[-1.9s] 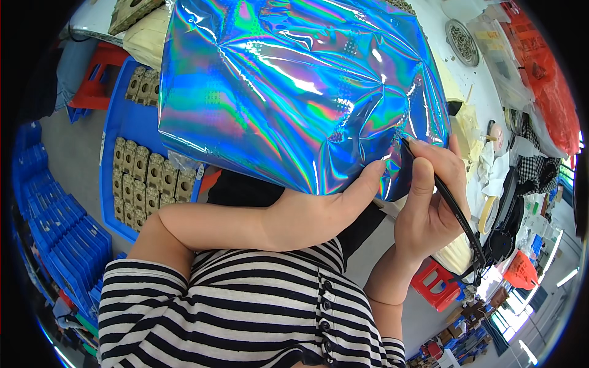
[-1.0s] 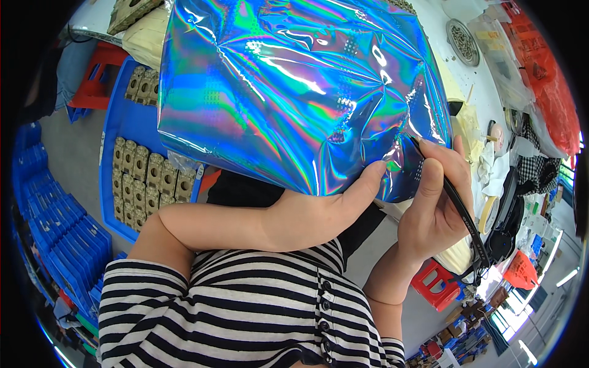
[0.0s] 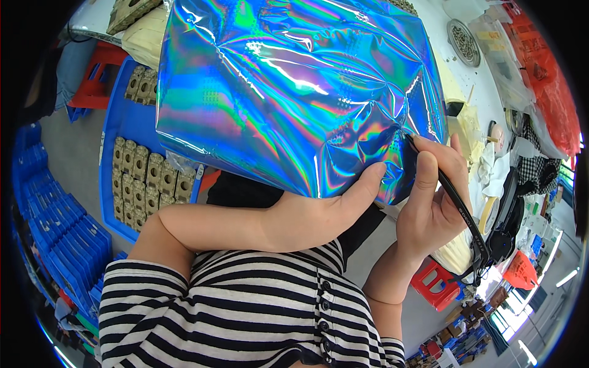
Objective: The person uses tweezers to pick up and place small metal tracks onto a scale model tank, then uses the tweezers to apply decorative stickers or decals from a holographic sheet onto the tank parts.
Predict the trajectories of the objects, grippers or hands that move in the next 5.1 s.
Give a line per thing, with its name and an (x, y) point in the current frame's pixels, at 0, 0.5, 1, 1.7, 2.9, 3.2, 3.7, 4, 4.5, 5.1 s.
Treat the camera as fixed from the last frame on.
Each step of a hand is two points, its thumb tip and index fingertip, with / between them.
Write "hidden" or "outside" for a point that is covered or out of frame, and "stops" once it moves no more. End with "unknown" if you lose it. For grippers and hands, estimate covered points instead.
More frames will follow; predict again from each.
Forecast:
blue holographic sheet: (300, 94) (300, 93) (314, 84) (351, 87) (363, 40) (357, 38) (345, 52) (346, 58) (344, 58) (341, 60)
black tweezers: (453, 191) (462, 219) (469, 249) (448, 219) (414, 220) (444, 246) (398, 225) (388, 221) (413, 215) (443, 196)
left hand: (383, 181)/(390, 152) (383, 183)/(391, 154) (377, 178)/(380, 148) (322, 297)/(337, 267) (402, 97)/(403, 94) (390, 96)/(397, 90) (394, 113)/(395, 105) (400, 117)/(391, 113) (399, 120)/(390, 116) (397, 119)/(393, 112)

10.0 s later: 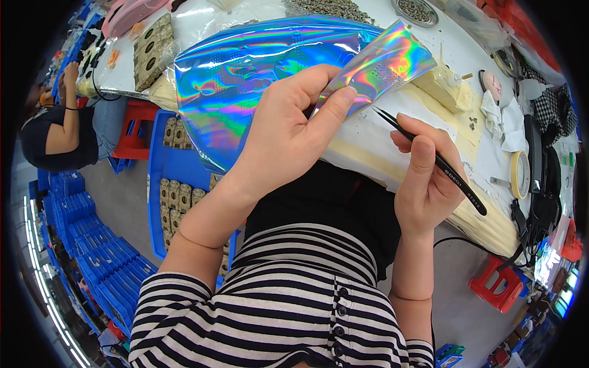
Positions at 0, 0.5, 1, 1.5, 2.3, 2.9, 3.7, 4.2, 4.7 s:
black tweezers: (434, 156) (438, 155) (431, 152) (430, 151) (429, 149) stops
left hand: (350, 95)/(356, 88) (345, 84)/(355, 84) (339, 82)/(351, 66) (339, 78)/(343, 87) unknown
right hand: (409, 132)/(403, 120) (412, 131)/(407, 119) (400, 129)/(399, 117) (398, 127)/(398, 117) (399, 124)/(397, 116) (401, 124)/(399, 114) (407, 121)/(398, 112) (410, 122)/(398, 113) (404, 123)/(398, 115)

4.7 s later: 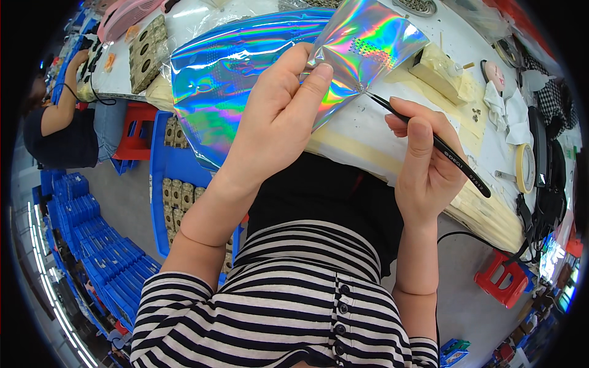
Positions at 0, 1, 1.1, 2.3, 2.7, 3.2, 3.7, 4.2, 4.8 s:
blue holographic sheet: (278, 55) (276, 55) (276, 55) (276, 56) (274, 56) (269, 60) (265, 67) (266, 70) (271, 70)
black tweezers: (433, 139) (429, 140) (429, 140) (429, 143) (431, 142) (428, 149) (430, 160) (442, 146) (448, 151)
left hand: (329, 64)/(342, 67) (328, 61)/(342, 62) (329, 61)/(343, 62) (328, 65)/(339, 71) (328, 65)/(340, 69) (327, 65)/(339, 70) (331, 66)/(340, 69) (338, 96)/(358, 90) (361, 107)/(365, 89)
right hand: (404, 115)/(398, 107) (396, 118)/(394, 108) (396, 118)/(393, 108) (392, 119)/(392, 108) (399, 119)/(397, 111) (395, 128)/(399, 122) (392, 142)/(396, 132) (414, 128)/(404, 116) (427, 136)/(412, 119)

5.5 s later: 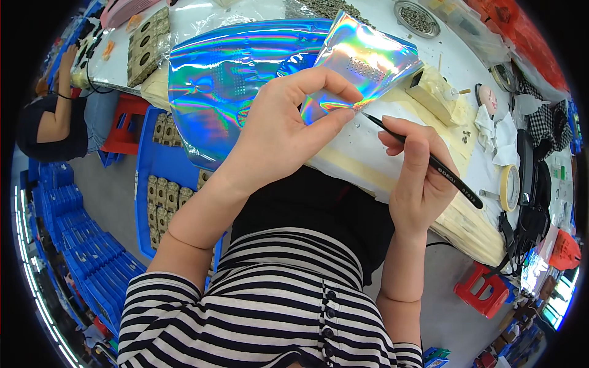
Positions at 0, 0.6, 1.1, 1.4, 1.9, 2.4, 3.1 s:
right hand: (399, 133)/(390, 124) (398, 127)/(386, 122) (402, 129)/(390, 124) (400, 128)/(387, 124) (402, 127)/(389, 124) (413, 128)/(390, 121) (397, 122)/(388, 120)

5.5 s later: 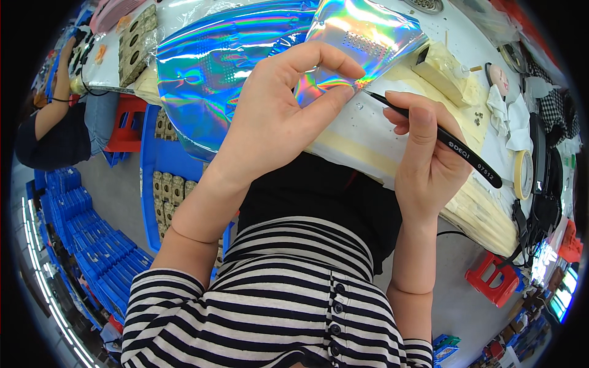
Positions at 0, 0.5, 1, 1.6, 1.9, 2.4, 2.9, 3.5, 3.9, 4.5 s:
black tweezers: (438, 133) (438, 134) (438, 133) (437, 134) (446, 121) (439, 113) (441, 115) (441, 116) (441, 117) (441, 125)
right hand: (403, 103)/(395, 99) (420, 104)/(394, 98) (415, 104)/(395, 99) (404, 103)/(394, 99) (440, 94)/(404, 94) (449, 88)/(402, 92) (440, 89)/(402, 94) (440, 90)/(404, 93) (447, 91)/(401, 94) (441, 97)/(401, 96)

